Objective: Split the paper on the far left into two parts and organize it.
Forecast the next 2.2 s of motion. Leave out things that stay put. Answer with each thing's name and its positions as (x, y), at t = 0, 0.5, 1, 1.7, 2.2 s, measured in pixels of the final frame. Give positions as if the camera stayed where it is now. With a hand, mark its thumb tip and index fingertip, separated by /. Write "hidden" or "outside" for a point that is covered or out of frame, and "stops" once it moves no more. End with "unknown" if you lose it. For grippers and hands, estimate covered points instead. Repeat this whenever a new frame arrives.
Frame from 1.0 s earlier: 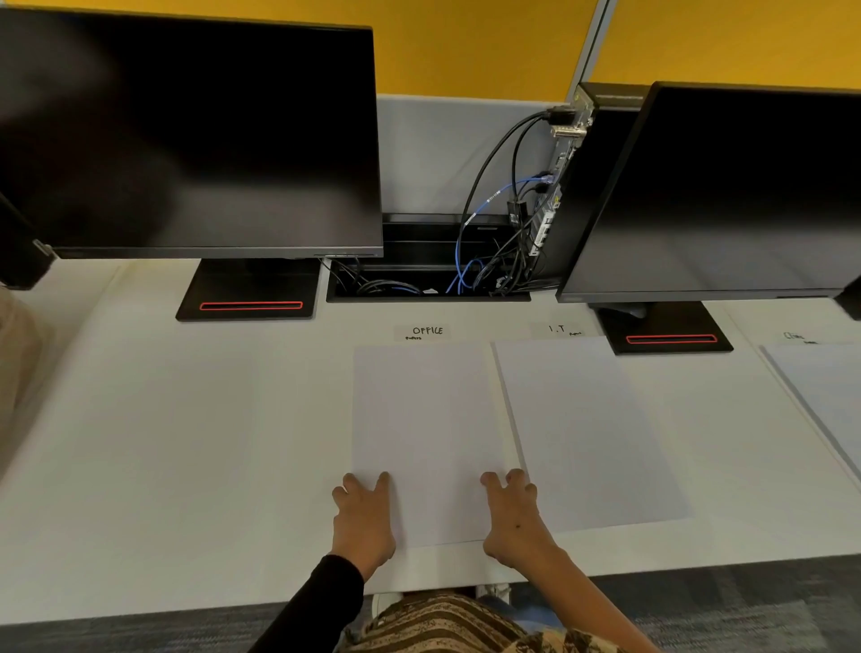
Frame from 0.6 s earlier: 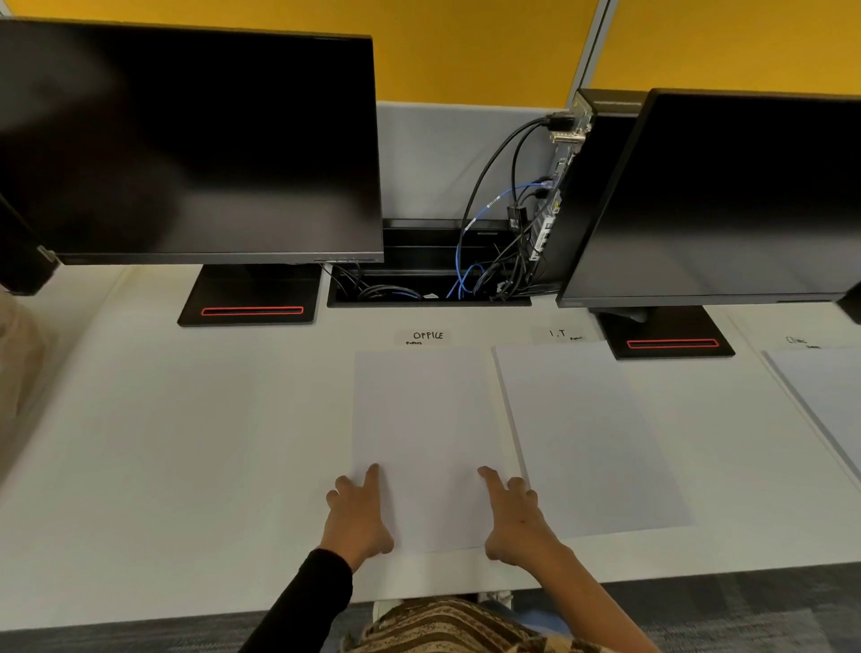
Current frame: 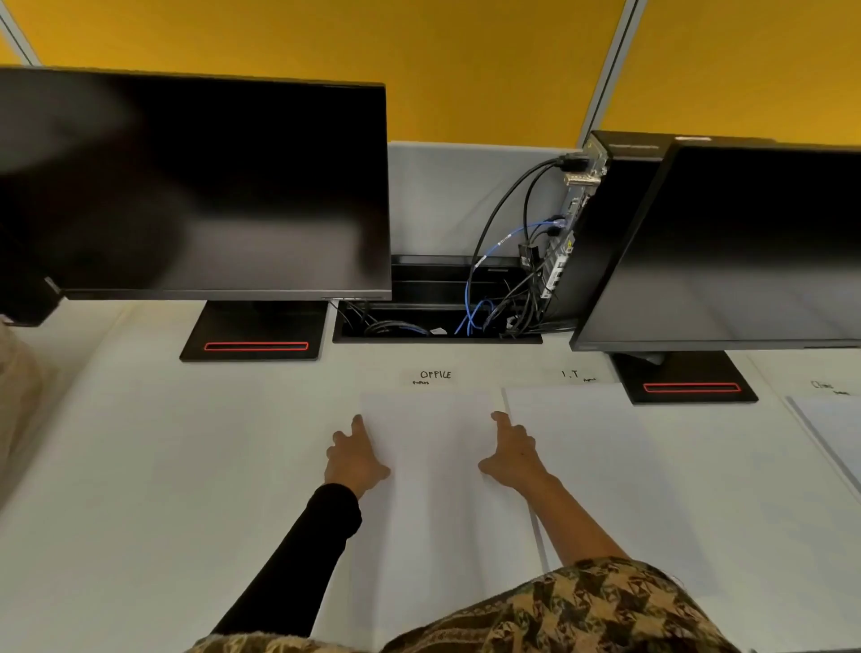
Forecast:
stack of white paper: (436, 502) (437, 486) stops
left hand: (388, 468)/(354, 415) (396, 449)/(365, 389) (393, 438)/(373, 390) (387, 434)/(374, 389) (376, 427)/(362, 390)
right hand: (486, 461)/(493, 411) (469, 435)/(487, 382) (463, 431)/(480, 384) (463, 429)/(480, 385) (470, 422)/(482, 384)

